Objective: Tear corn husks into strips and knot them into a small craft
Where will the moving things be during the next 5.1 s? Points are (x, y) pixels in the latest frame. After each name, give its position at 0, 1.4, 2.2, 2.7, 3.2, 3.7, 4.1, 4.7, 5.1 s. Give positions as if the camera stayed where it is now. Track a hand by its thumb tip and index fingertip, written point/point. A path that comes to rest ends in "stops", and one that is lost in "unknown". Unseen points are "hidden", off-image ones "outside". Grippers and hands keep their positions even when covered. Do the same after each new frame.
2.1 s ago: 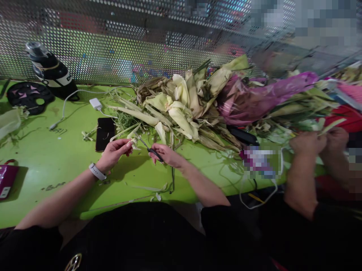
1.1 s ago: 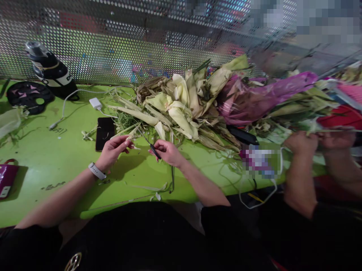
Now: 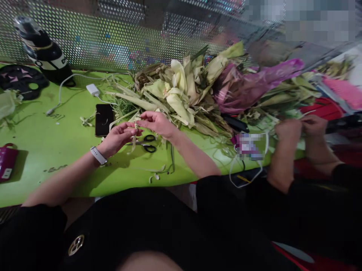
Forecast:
small knotted husk craft: (135, 128) (133, 122) (132, 119) (132, 121) (130, 123) (130, 122) (130, 121) (132, 124) (132, 127)
left hand: (136, 131)/(135, 127) (134, 127)/(135, 126) (133, 127)/(133, 127) (135, 130)/(132, 129) (133, 123)/(133, 126) (130, 122)/(131, 124) (132, 124)/(130, 122) (129, 123)/(127, 127) (127, 125)/(127, 127)
right hand: (136, 121)/(137, 121) (138, 114)/(134, 109) (134, 115)/(132, 114) (134, 116)/(133, 114) (131, 121)/(129, 121) (132, 118)/(131, 119) (134, 115)/(133, 117) (133, 117)/(134, 123) (133, 119)/(133, 124)

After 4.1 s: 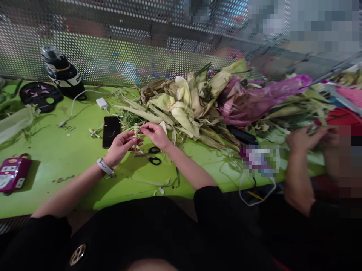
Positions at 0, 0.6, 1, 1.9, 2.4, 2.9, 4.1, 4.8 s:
large pale corn husk bundle: (176, 110) (176, 110) (176, 110) (176, 110) (176, 110) (176, 110) (170, 106) (156, 108)
left hand: (138, 138)/(136, 135) (135, 137)/(133, 140) (133, 138)/(133, 140) (131, 136)/(129, 141) (139, 140)/(135, 144) (150, 142)/(147, 145) (172, 91)/(169, 96) unknown
right hand: (140, 129)/(139, 130) (139, 132)/(140, 136) (139, 134)/(139, 137) unknown

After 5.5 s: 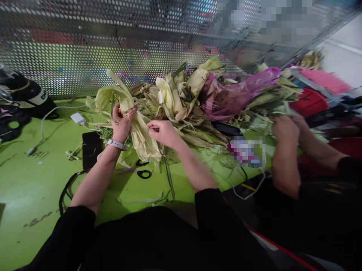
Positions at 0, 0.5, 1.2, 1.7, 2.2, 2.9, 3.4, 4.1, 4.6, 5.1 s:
large pale corn husk bundle: (132, 117) (136, 118) (134, 116) (132, 119) (132, 122) (131, 119) (133, 119) (143, 127) (150, 126) (151, 117)
left hand: (137, 107)/(128, 107) (143, 112)/(133, 110) (140, 110)/(130, 107) (137, 110)/(128, 108) (136, 111)/(130, 109) (136, 109)/(127, 107) (136, 109)/(131, 110) (146, 125)/(146, 115) (143, 132)/(146, 113) (149, 123)/(144, 102)
right hand: (150, 131)/(145, 128) (148, 130)/(144, 128) (146, 133)/(144, 130) (146, 135)/(142, 128) (149, 136)/(146, 128) (144, 134)/(143, 126) (150, 128)/(151, 128) (143, 130)/(144, 131) (163, 126)/(168, 128) (162, 125)/(161, 123)

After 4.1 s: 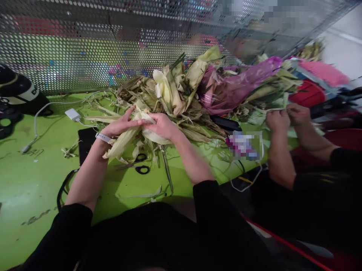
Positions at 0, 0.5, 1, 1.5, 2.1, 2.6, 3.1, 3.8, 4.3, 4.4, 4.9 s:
large pale corn husk bundle: (140, 122) (148, 121) (149, 112) (144, 110) (146, 121) (160, 132) (150, 118) (163, 144) (164, 205) (165, 220) (162, 237)
left hand: (143, 120)/(143, 110) (140, 127)/(143, 107) (145, 118)/(140, 96) (143, 122)/(139, 103) (150, 128)/(150, 115) (155, 140)/(157, 125) (145, 119)/(146, 103) (158, 162)/(158, 156) (149, 212)/(146, 207) (146, 228)/(139, 218) (140, 237)/(134, 230)
right hand: (139, 125)/(141, 126) (160, 121)/(165, 123) (159, 120)/(158, 118) (147, 118)/(151, 121) (145, 122)/(150, 129) (175, 109)/(182, 126) (147, 137)/(157, 134) (180, 127)/(182, 141) unknown

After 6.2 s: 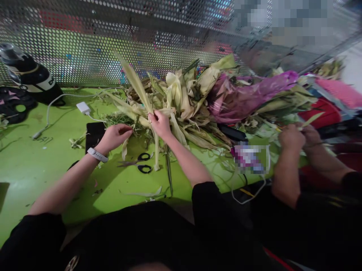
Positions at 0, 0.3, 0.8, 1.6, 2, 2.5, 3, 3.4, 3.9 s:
long pointed corn husk cluster: (147, 109) (155, 106) (157, 111) (136, 117) (131, 115) (136, 106) (142, 105) (141, 104) (146, 103)
left hand: (133, 132)/(133, 132) (147, 118)/(144, 116) (123, 91)/(117, 90) unknown
right hand: (148, 114)/(148, 119) (152, 111)/(153, 109) (153, 116)/(155, 116) (133, 136)/(131, 128) (140, 126)/(140, 117) (144, 117)/(145, 116) unknown

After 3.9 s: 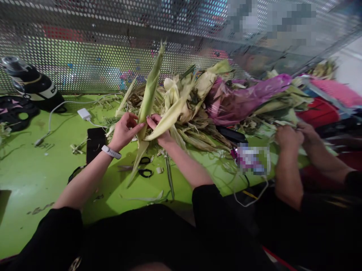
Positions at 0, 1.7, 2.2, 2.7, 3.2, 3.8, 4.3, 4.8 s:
long pointed corn husk cluster: (146, 109) (152, 110) (144, 112) (147, 115) (147, 109) (165, 123) (161, 118) (164, 122)
single pale green husk leaf: hidden hidden hidden hidden (133, 104) (90, 123) (93, 118) (124, 122)
left hand: (144, 126)/(137, 121) (148, 130)/(145, 117) (145, 132)/(143, 130) (142, 124)/(136, 131) (140, 130)/(137, 134) (81, 114)/(94, 122) (102, 125)/(101, 130) (122, 135)/(113, 137)

